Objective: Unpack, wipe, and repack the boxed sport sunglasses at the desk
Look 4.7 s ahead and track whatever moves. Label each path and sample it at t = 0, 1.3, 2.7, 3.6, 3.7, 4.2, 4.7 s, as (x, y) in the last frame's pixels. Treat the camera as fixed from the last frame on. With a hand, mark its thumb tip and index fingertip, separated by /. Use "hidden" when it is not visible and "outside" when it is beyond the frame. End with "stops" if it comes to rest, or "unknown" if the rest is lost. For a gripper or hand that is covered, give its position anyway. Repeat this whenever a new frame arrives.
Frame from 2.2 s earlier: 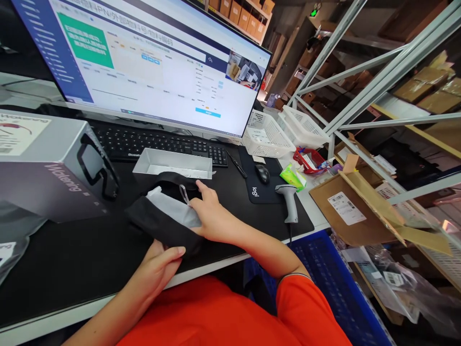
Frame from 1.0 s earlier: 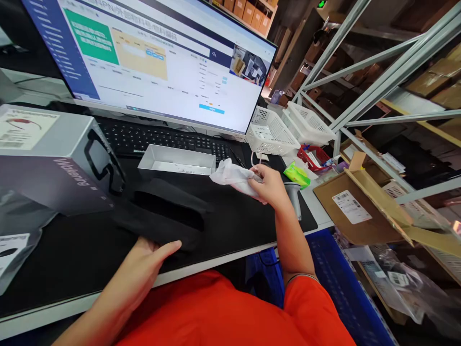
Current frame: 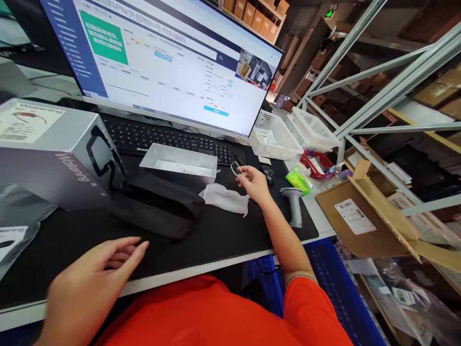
black glasses case: (157, 207) (166, 203) (170, 210) stops
white protective sleeve: (225, 199) (222, 194) (176, 164) (190, 161) (185, 153) (181, 175) (181, 186)
red sport sunglasses: hidden hidden hidden (241, 160) (247, 153) (250, 143) (187, 126)
left hand: (148, 239)/(135, 232) (174, 238)/(181, 224) (143, 173)/(156, 165) (138, 162)/(144, 158) (134, 163)/(145, 165) (170, 188)/(167, 185) (179, 175)/(166, 149)
right hand: (237, 176)/(234, 172) (232, 194)/(230, 194) (211, 158)/(203, 159) (241, 154)/(239, 161) (264, 148)/(262, 160) (273, 140)/(270, 151) (215, 132)/(210, 146)

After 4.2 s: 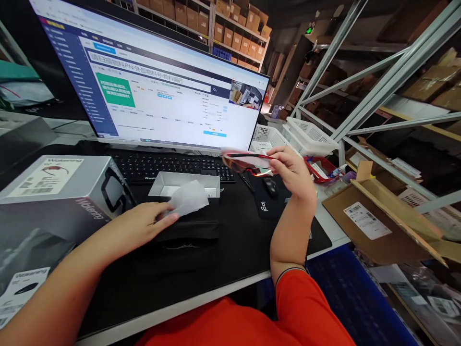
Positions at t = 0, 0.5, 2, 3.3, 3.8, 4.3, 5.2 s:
white protective sleeve: (187, 200) (188, 213) (188, 213) (188, 213) (188, 213) hidden hidden
red sport sunglasses: (249, 163) (189, 158) (193, 181) hidden (161, 166) (158, 167) (178, 165)
white tissue: hidden hidden hidden hidden (321, 172) (146, 215) (168, 208)
green tissue pack: (304, 188) (304, 188) (304, 188) (304, 188) (308, 187) (291, 188) (291, 188)
left hand: (178, 214)/(175, 210) (185, 202)/(172, 178) (176, 190)/(180, 167) unknown
right hand: (269, 159)/(268, 168) (215, 161)/(212, 171) (219, 175)/(222, 182) (295, 170)/(298, 165) (329, 152)/(324, 159) (159, 193)/(154, 192) (181, 193)/(209, 200)

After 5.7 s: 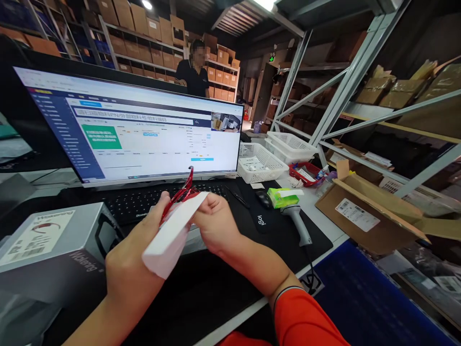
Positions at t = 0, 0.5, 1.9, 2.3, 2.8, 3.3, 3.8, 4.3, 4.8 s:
red sport sunglasses: (181, 196) (181, 197) (165, 237) (158, 233) (154, 247) (143, 256) (165, 238) (179, 245) (176, 246)
white tissue: (171, 236) (175, 236) (188, 219) (187, 234) (188, 239) (180, 239) (190, 244) (210, 253) (207, 255)
left hand: (173, 226)/(163, 198) (173, 228)/(168, 198) (171, 235)/(191, 211) (161, 230)/(170, 210) (166, 238)/(181, 226) (160, 237)/(175, 221) (167, 236)/(182, 224) (172, 239)/(183, 222) (172, 241)/(180, 220)
right hand: (171, 211)/(209, 214) (173, 207)/(207, 212) (202, 204)/(183, 200) (192, 213)/(195, 219) (207, 210)/(195, 221) (181, 230)/(179, 215) (187, 242)/(204, 243) (207, 257)/(233, 238) (200, 260)/(231, 234)

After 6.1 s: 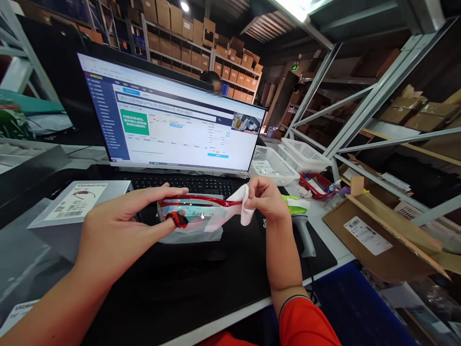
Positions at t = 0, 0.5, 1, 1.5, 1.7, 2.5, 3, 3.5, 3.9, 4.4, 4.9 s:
red sport sunglasses: (194, 210) (186, 213) (185, 218) (185, 220) (187, 215) (210, 189) (201, 215) (210, 215) (207, 181) (213, 218) (204, 226)
white tissue: (234, 208) (206, 226) (208, 232) (206, 244) (196, 228) (197, 218) (223, 200) (208, 206) (196, 210) (246, 197) (229, 198)
left hand: (174, 205)/(178, 186) (187, 210)/(199, 195) (184, 215)/(195, 203) (189, 216)/(199, 206) (187, 214)/(203, 197) (190, 214)/(199, 199) (196, 214)/(203, 207) (204, 217)/(208, 210) (192, 210)/(194, 202) (198, 224)/(199, 227) (199, 224)/(199, 226)
right hand: (240, 207)/(253, 198) (200, 229)/(220, 215) (200, 235)/(231, 227) (200, 241)/(233, 227) (189, 226)/(221, 224) (193, 213)/(224, 222) (221, 187)/(243, 200) unknown

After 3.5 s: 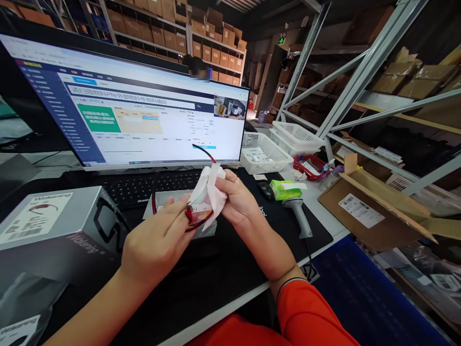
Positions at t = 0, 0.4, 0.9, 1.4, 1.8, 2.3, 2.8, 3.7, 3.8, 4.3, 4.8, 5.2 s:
red sport sunglasses: (196, 213) (187, 178) (200, 216) (191, 226) (163, 196) (191, 233) (189, 231) (187, 214) (187, 210) (172, 233) (187, 226) (163, 199)
white tissue: (188, 205) (176, 212) (233, 190) (212, 194) (194, 227) (203, 221) (208, 219) (247, 157) (240, 159) (192, 225) (207, 219) (190, 218)
left hand: (190, 217)/(192, 209) (175, 211)/(174, 203) (183, 224)/(184, 228) (185, 224)/(185, 227) (182, 228)/(197, 222) (179, 226)/(188, 228) (174, 226)/(185, 223) (164, 221)/(150, 233) (166, 220)/(152, 231) (164, 223)/(181, 219) (169, 221)/(182, 219) (167, 220)/(184, 215)

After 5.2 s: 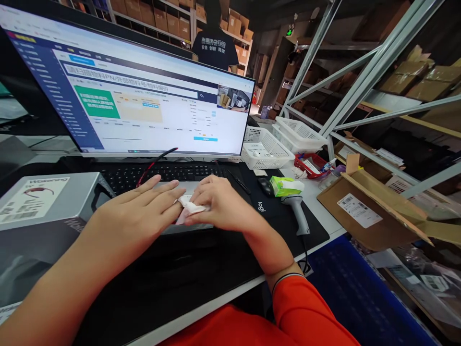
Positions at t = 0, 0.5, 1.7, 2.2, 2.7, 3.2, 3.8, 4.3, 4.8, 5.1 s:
red sport sunglasses: (162, 187) (180, 189) (180, 178) (189, 201) (179, 184) (175, 175) (178, 187) (180, 213) (186, 219) (187, 221)
white tissue: (189, 209) (246, 148) (176, 199) (203, 172) (188, 184) (171, 200) (214, 170) (197, 205) (202, 215) (210, 220)
left hand: (166, 208)/(184, 205) (158, 198)/(156, 197) (165, 199)/(166, 196) (184, 202)/(180, 199) (176, 200)/(175, 195) (163, 200)/(162, 202) (162, 198)/(165, 194) (165, 210)/(174, 211) (173, 210)/(182, 213) (177, 214)/(186, 215)
right hand: (182, 223)/(191, 220) (251, 143)/(240, 163) (158, 204)/(163, 204) (197, 168)/(192, 171) (179, 183)/(184, 181) (159, 198)/(168, 202) (217, 161)/(215, 179) (185, 209)/(203, 210) (186, 224)/(213, 219) (193, 230)/(216, 222)

